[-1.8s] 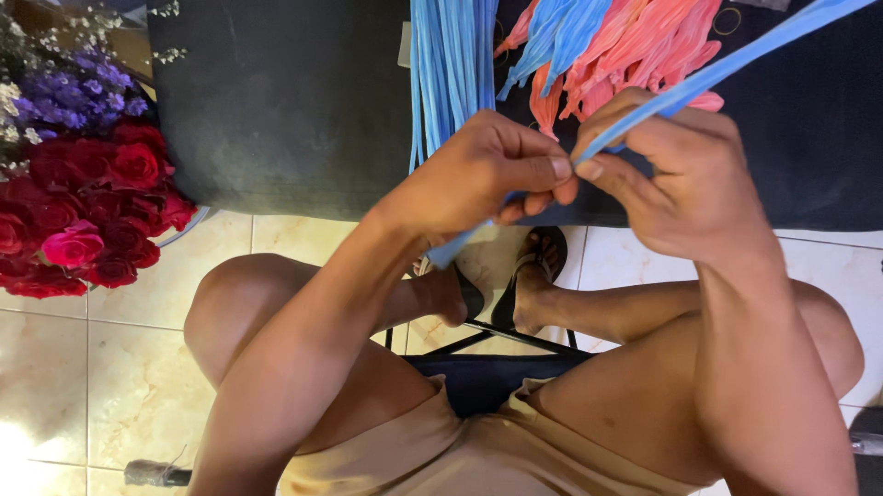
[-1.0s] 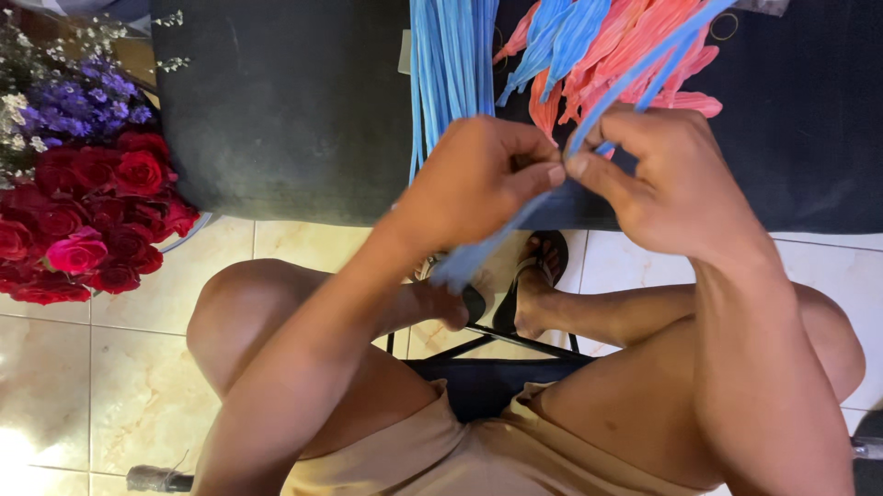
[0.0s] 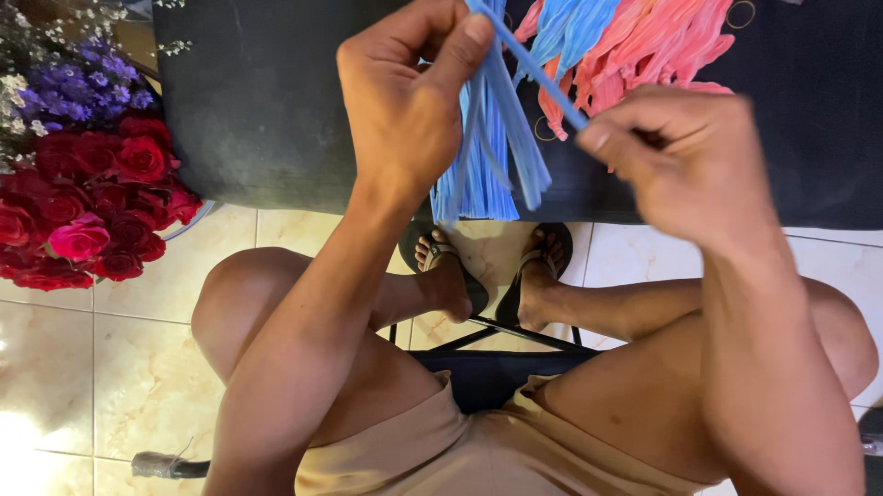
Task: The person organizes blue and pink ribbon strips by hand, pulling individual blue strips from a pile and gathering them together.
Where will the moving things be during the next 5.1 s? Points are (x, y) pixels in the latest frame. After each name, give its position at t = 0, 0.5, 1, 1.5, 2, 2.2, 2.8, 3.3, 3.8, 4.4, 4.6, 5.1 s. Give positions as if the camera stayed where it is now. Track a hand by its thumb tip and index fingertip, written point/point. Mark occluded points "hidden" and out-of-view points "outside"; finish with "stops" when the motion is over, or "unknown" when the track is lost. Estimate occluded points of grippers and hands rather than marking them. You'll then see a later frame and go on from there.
bunch of blue strips forming a petal: (499, 90) (558, 131) (564, 159) (563, 155) (562, 158) (560, 155) (563, 147) (552, 154) (552, 163) (551, 160) (563, 160) (553, 155)
left hand: (484, 17)/(462, 72) (565, 111)/(556, 125) (555, 149)/(573, 136) (574, 127)/(567, 123) (555, 147)/(546, 135) (561, 143)/(551, 128) (563, 131)/(556, 124) (571, 114)/(555, 136) (567, 127)/(528, 154) (563, 99)/(550, 126) (570, 112)/(537, 133) (540, 126)/(495, 142)
right hand: (581, 127)/(586, 140) (570, 135)/(576, 94) (559, 147)/(572, 150) (568, 139)/(586, 129) (565, 144)/(587, 126) (567, 140)/(587, 133) (572, 149)/(586, 128) (547, 148)/(561, 158) (573, 135)/(581, 154) (550, 142)/(562, 162) (564, 145)/(577, 163) (549, 164)/(564, 156)

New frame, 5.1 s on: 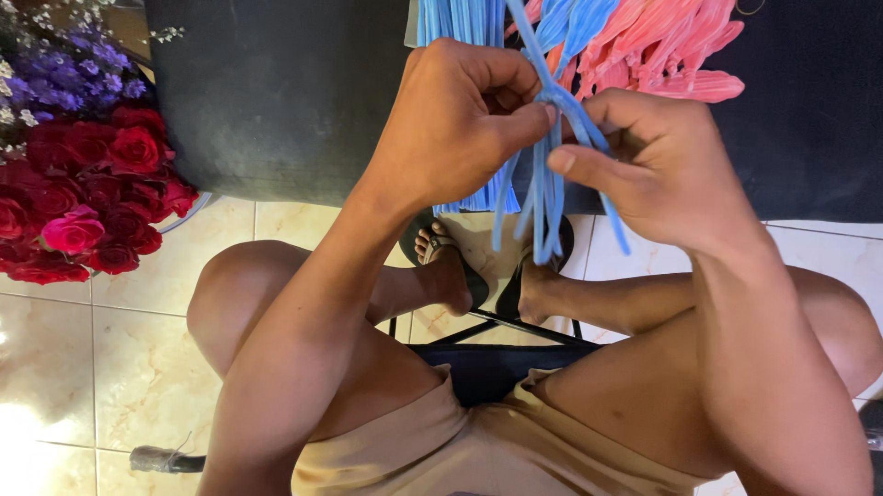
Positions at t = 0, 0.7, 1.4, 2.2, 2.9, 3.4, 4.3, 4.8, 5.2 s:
bunch of blue strips forming a petal: (555, 145) (563, 137) (569, 125) (584, 134) (571, 130) (572, 144) (562, 122) (589, 120) (604, 103)
left hand: (542, 115)/(496, 131) (554, 101)/(524, 122) (544, 107)/(518, 115) (580, 89)/(567, 128) (565, 87)/(548, 113) (578, 89)/(546, 121) (509, 11)/(503, 22) (546, 52)/(551, 47) (572, 85)/(578, 91)
right hand: (551, 155)/(566, 146) (567, 136)/(594, 166) (562, 126)/(566, 145) (557, 137)/(558, 138) (547, 143)/(546, 156) (546, 150)/(527, 155) (548, 155)/(542, 182) (582, 149)/(563, 170) (586, 126)/(576, 136)

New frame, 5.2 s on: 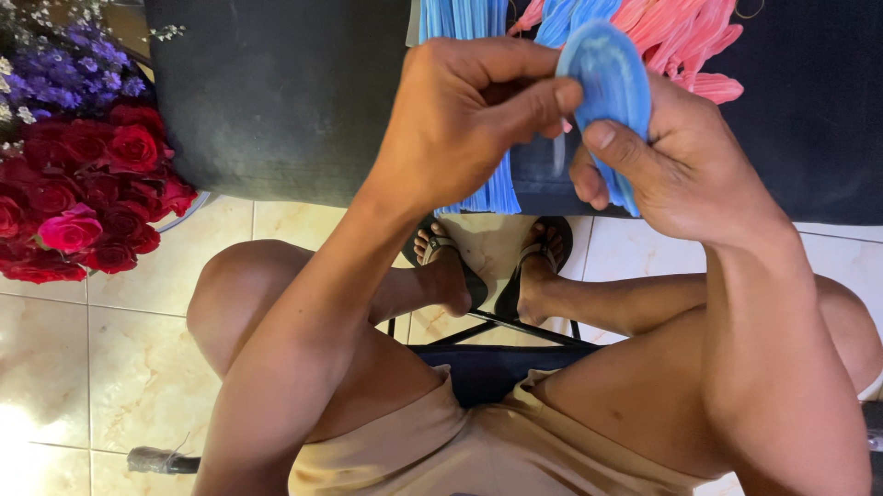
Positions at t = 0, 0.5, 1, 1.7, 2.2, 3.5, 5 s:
bunch of blue strips forming a petal: (607, 103) (613, 98) (594, 113) (582, 107) (573, 89) (560, 114) (552, 125)
left hand: (576, 86)/(582, 92) (596, 102)/(586, 116) (584, 70)/(579, 90) (557, 42)/(560, 49) (523, 12)/(523, 42) (534, 58)/(535, 77) (536, 44)/(536, 76)
right hand: (589, 126)/(578, 136) (582, 115)/(564, 150) (574, 137)/(565, 177) (569, 151)/(544, 165) (577, 152)/(576, 181) (580, 135)/(595, 154) (528, 170)/(511, 174)

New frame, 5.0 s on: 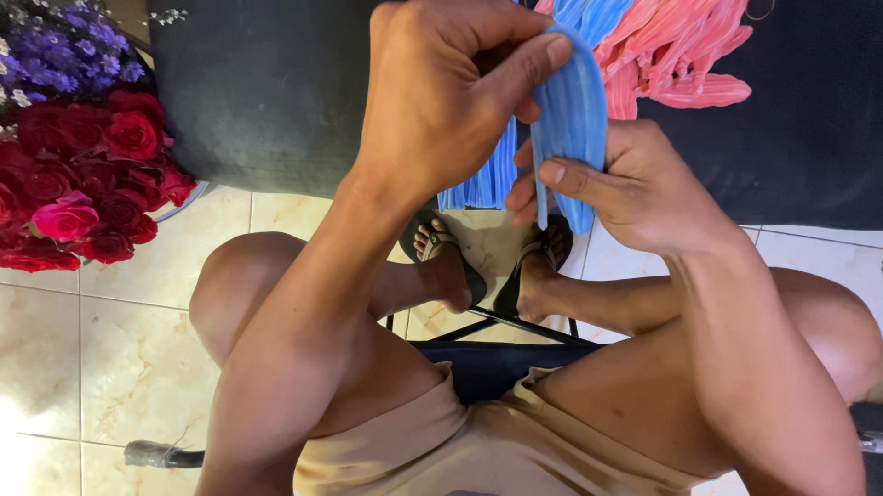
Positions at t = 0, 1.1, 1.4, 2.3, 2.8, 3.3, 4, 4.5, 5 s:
bunch of blue strips forming a petal: (568, 121) (565, 68) (566, 65) (539, 59) (545, 58) (574, 100) (596, 134) (598, 148) (591, 139)
left hand: (560, 38)/(557, 70) outside/(508, 17) outside/(493, 19) outside/(452, 2) outside/(447, 20) (540, 25)/(544, 37) (622, 151)/(636, 103) (601, 148)/(611, 126) (602, 142)/(617, 123)
right hand: (541, 167)/(522, 170) (594, 136)/(576, 168) (616, 116)/(591, 155) (593, 127)/(588, 182) (642, 109)/(634, 175) (626, 152)/(616, 201) (651, 114)/(658, 183) (630, 132)/(627, 186) (605, 134)/(606, 190)

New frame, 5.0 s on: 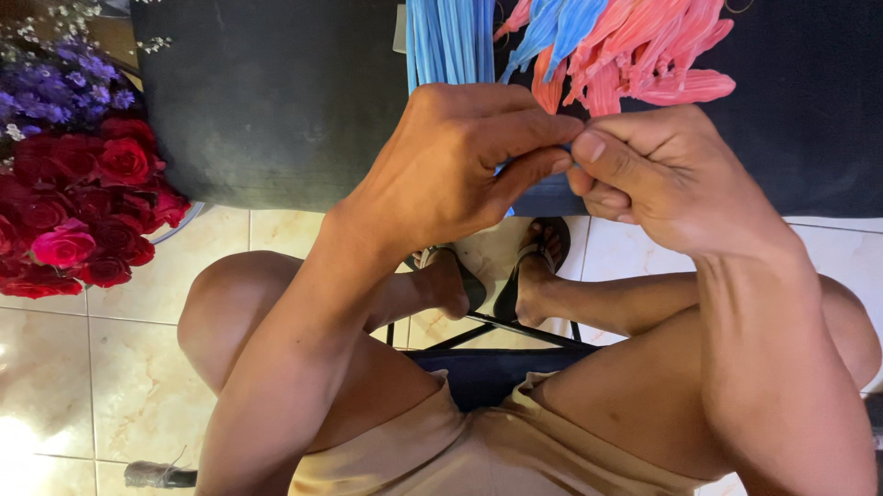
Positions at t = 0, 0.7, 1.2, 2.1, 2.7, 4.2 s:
bunch of blue strips forming a petal: (563, 147) (555, 145) (552, 150) (546, 167) (496, 73) (521, 127)
left hand: (571, 152)/(584, 131) (575, 157)/(591, 117) (562, 204)/(567, 177) (540, 168)/(549, 169) (478, 40)/(468, 42) (520, 57)/(515, 81)
right hand: (577, 142)/(584, 196) (590, 129)/(641, 177) (613, 124)/(648, 174) (597, 165)/(629, 218) (664, 52)/(687, 2) (502, 169)/(488, 159)

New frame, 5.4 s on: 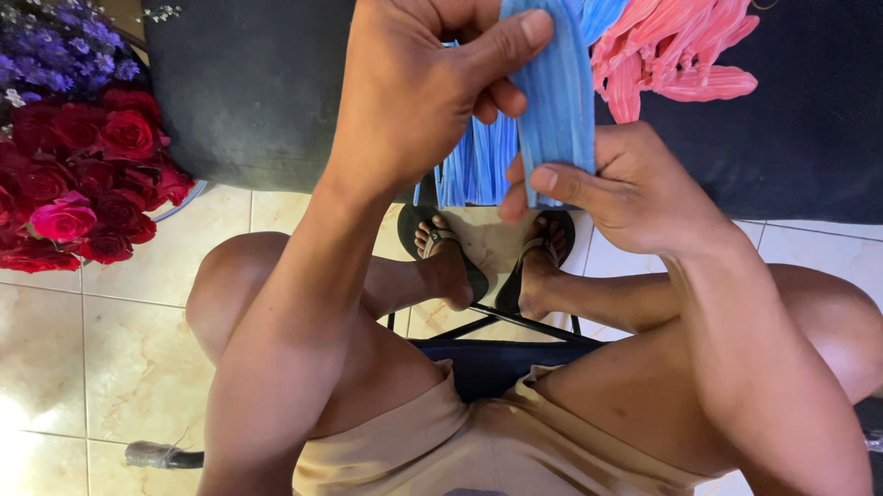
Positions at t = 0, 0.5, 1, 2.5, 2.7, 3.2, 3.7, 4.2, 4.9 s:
bunch of blue strips forming a petal: (555, 99) (544, 97) (548, 109) (542, 51) (544, 52) (578, 98) (568, 117) (621, 143) (600, 144)
left hand: (549, 15)/(475, 81) (528, 9)/(481, 55) (538, 6)/(478, 64) outside/(417, 2) outside/(424, 6) (520, 23)/(516, 44) (623, 128)/(628, 87) (623, 150)/(631, 119) (594, 131)/(600, 123)
right hand: (530, 170)/(517, 192) (532, 184)/(524, 205) (530, 193)/(520, 209) (599, 104)/(594, 153) (618, 99)/(601, 152) (643, 155)/(614, 199) (638, 120)/(641, 178) (683, 133)/(624, 144) (618, 125)/(634, 171)

